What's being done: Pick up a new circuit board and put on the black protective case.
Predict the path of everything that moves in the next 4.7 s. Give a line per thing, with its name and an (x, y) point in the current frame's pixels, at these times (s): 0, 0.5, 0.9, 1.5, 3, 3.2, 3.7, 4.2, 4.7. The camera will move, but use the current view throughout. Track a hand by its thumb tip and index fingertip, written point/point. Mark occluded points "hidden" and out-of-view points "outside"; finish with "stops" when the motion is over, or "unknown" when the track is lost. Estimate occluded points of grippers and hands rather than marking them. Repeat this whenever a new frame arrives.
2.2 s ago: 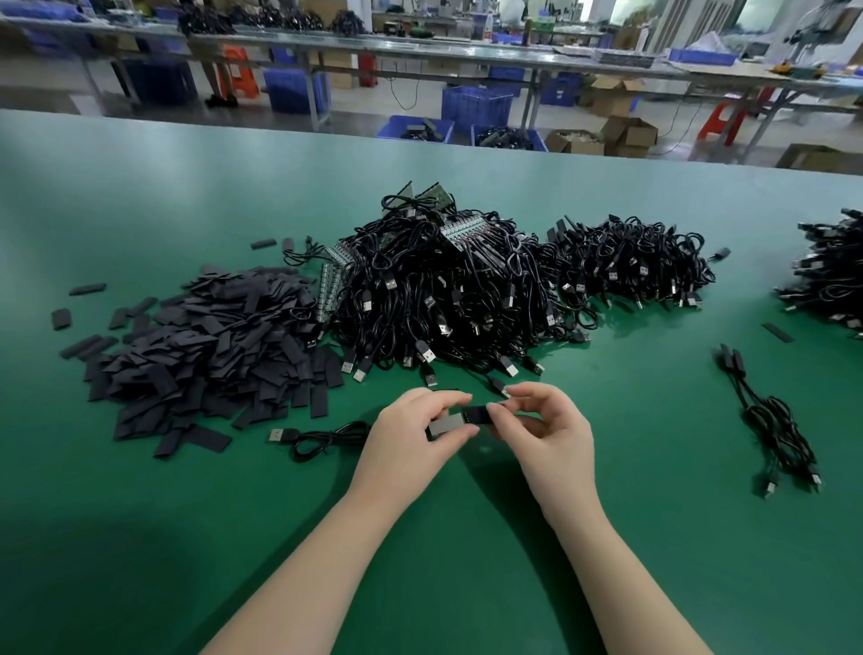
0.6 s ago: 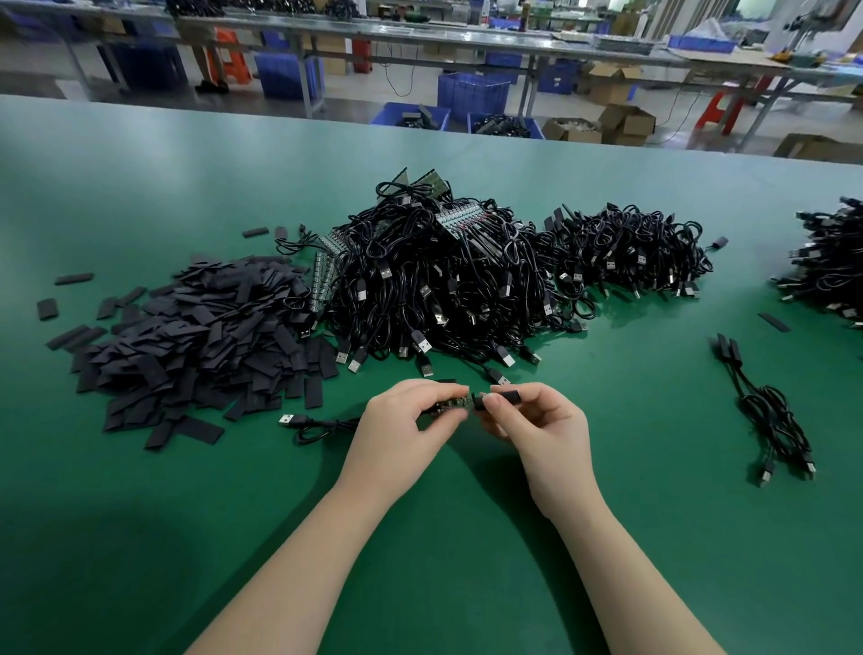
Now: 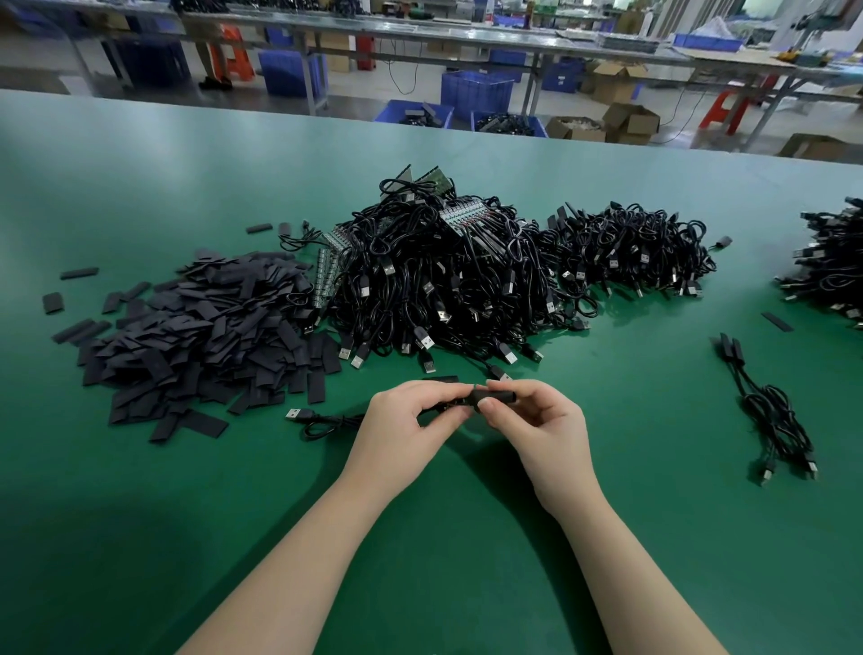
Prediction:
flat black protective sleeve: (494, 397) (490, 396) (485, 400) (491, 395) (502, 386) (498, 387) (480, 380) stops
left hand: (469, 409)/(482, 386) (473, 415)/(479, 370) (473, 412)/(478, 379) (461, 411)/(465, 391) (471, 402)/(474, 394) (470, 403)/(474, 397) (459, 397)/(462, 379) (463, 403)/(466, 384) (453, 396)/(461, 379)
right hand: (477, 405)/(484, 387) (476, 407)/(483, 381) (478, 403)/(480, 383) (486, 394)/(488, 377) (483, 396)/(479, 395) (479, 396)/(476, 395) (471, 404)/(498, 346) (485, 396)/(504, 347) (466, 402)/(461, 391)

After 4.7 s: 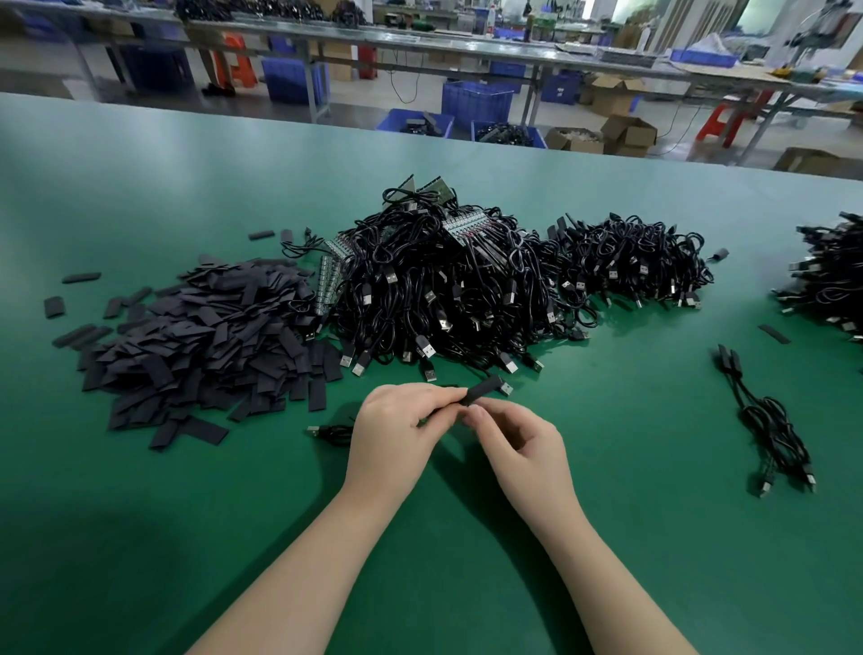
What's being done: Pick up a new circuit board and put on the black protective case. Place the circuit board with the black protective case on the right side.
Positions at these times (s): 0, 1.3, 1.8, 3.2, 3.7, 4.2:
black USB cable with small circuit board: (343, 435) (665, 396) (838, 450) (793, 443) stops
flat black protective sleeve: (481, 390) (633, 374) (719, 363) (724, 371) stops
green circuit board panel with attached cables: (469, 230) (469, 230) (469, 230) (701, 190) (439, 406) (425, 415)
left hand: (454, 405)/(462, 389) (436, 383)/(422, 429) (439, 383)/(414, 425) (445, 384)/(448, 419) (414, 357)/(434, 383) (439, 397)/(444, 352)
right hand: (467, 411)/(463, 400) (671, 385)/(692, 375) (738, 376)/(728, 355) (747, 154)/(729, 179) (398, 485)/(418, 442) (527, 413)/(510, 375)

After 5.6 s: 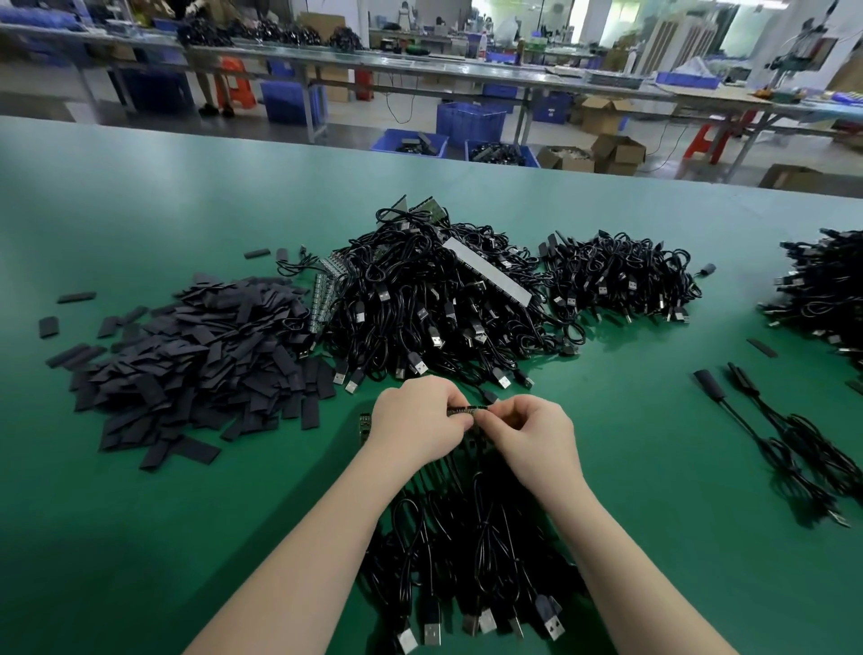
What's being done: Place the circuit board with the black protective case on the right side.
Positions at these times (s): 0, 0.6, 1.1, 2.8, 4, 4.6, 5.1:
black USB cable with small circuit board: (496, 473) (447, 404) (387, 420) (311, 444) (337, 426) stops
flat black protective sleeve: hidden hidden hidden (386, 315) (476, 418) (481, 414) (500, 405)
left hand: (471, 405)/(467, 410) (439, 361)/(440, 346) (429, 369)/(441, 387) (411, 413)/(422, 402) (469, 434)/(460, 406) (455, 421)/(455, 406) (459, 423)/(457, 402)
right hand: (475, 411)/(484, 422) (521, 296)/(533, 302) (463, 359)/(464, 356) (380, 318)/(371, 306) (479, 411)/(490, 402) (465, 424)/(468, 408) (491, 402)/(494, 409)

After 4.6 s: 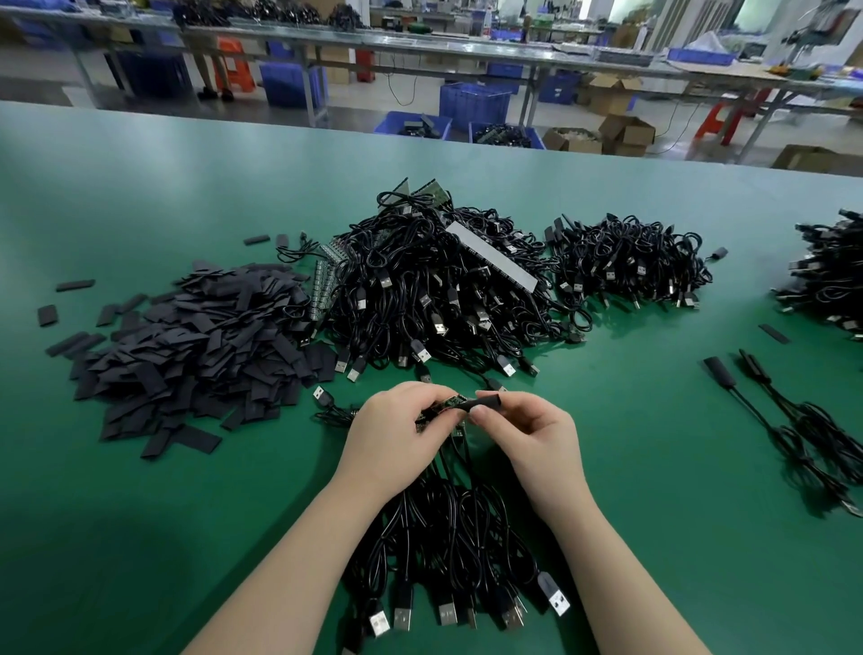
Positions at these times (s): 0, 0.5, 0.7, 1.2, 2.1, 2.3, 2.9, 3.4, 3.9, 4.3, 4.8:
black USB cable with small circuit board: (338, 416) (337, 414) (338, 412) (342, 411) (344, 410) (344, 409) (348, 406) (353, 403) (439, 416) (436, 417) (427, 424)
flat black protective sleeve: (485, 402) (505, 393) (501, 395) (492, 398) (484, 405) (479, 408) (492, 397) stops
right hand: (470, 413)/(473, 397) (495, 391)/(499, 398) (493, 397)/(498, 402) (485, 406)/(489, 402) (477, 414)/(480, 403) (472, 415)/(475, 406) (483, 400)/(481, 392) (479, 400)/(477, 399) (469, 408)/(465, 409) (466, 408)/(463, 419) (476, 401)/(471, 421)

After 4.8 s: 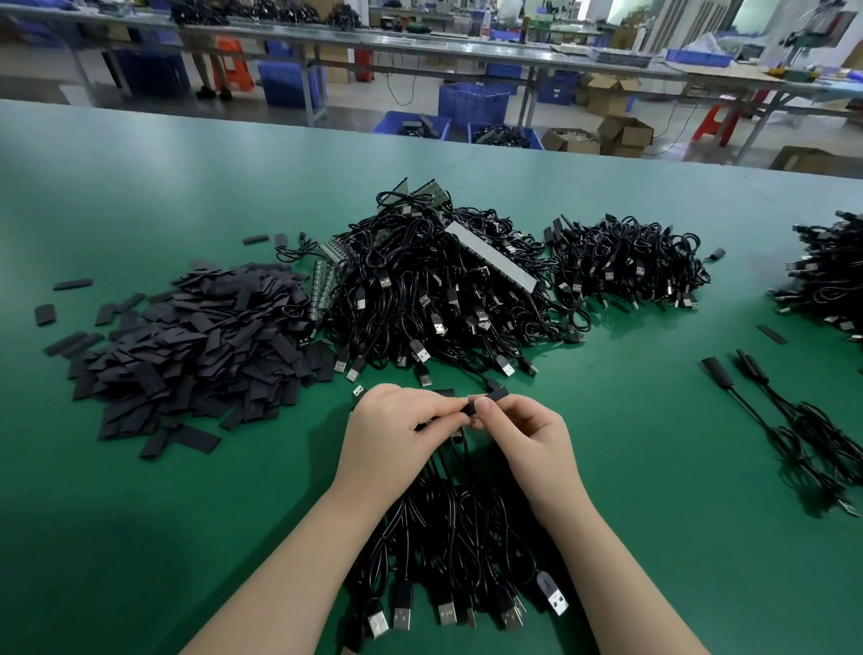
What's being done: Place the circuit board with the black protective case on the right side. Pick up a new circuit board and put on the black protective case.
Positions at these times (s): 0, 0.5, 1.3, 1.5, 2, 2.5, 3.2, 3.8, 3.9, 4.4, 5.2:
black USB cable with small circuit board: (783, 442) (783, 442) (783, 442) (783, 442) (783, 442) (783, 442) (788, 475) (776, 447) stops
green circuit board panel with attached cables: (448, 454) (448, 454) (448, 454) (448, 454) (448, 454) (448, 454) (448, 454) (437, 432) (436, 431) (434, 424) (425, 405)
black USB cable with small circuit board: (426, 424) (421, 417) (432, 423) (431, 413) (528, 389) (773, 452) (765, 478) (765, 449) stops
flat black protective sleeve: (487, 400) (476, 390) (489, 382) (496, 376) (624, 336) (691, 382) (699, 381) (713, 374) stops
left hand: (466, 414)/(472, 402) (457, 411)/(459, 391) (465, 419)/(468, 368) (456, 408)/(465, 400) (454, 387)/(454, 356) (442, 389)/(456, 376) (442, 390)/(458, 379) (420, 398)/(427, 380) (422, 400)/(431, 387) (428, 394)/(434, 383) (456, 399)/(452, 401)
right hand: (475, 401)/(470, 421) (481, 400)/(493, 359) (476, 403)/(472, 408) (477, 402)/(474, 403) (569, 348)/(565, 358) (694, 391)/(741, 389) (678, 410)/(754, 416) (494, 403)/(498, 407) (455, 411)/(456, 418) (447, 399)/(445, 396) (458, 392)/(460, 396)

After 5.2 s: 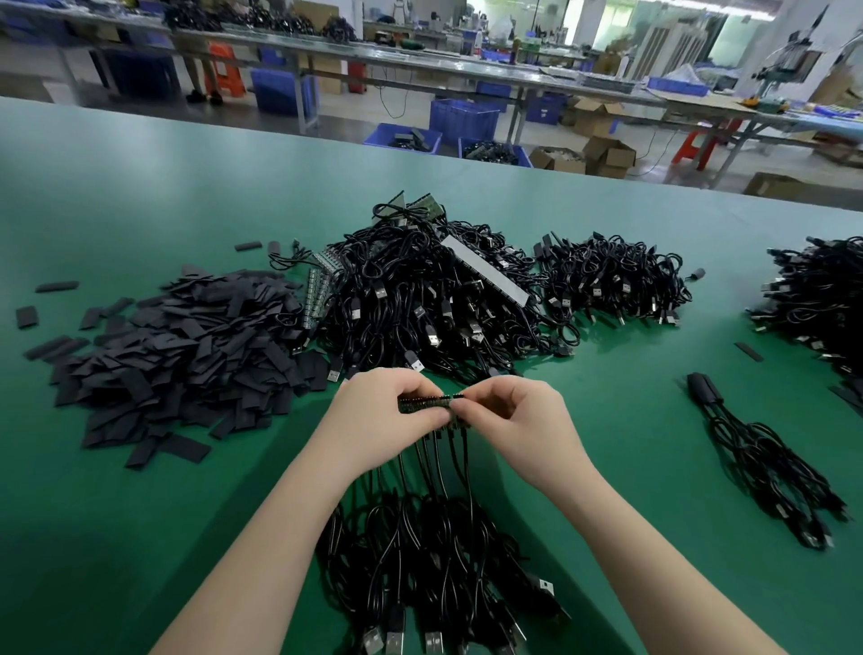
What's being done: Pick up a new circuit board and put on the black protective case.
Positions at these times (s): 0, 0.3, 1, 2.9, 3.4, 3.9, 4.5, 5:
green circuit board panel with attached cables: (425, 416) (437, 414) (440, 436) stops
black USB cable with small circuit board: (475, 513) (483, 510) (502, 416) hidden hidden (308, 436) (325, 431) (328, 431)
flat black protective sleeve: hidden hidden hidden hidden hidden (467, 351) (493, 408) (476, 419)
left hand: (451, 410)/(447, 412) (459, 403)/(453, 410) (443, 360)/(440, 333) unknown
right hand: (453, 403)/(456, 408) (462, 404)/(469, 412) (541, 294)/(557, 307) (269, 395)/(257, 358) unknown

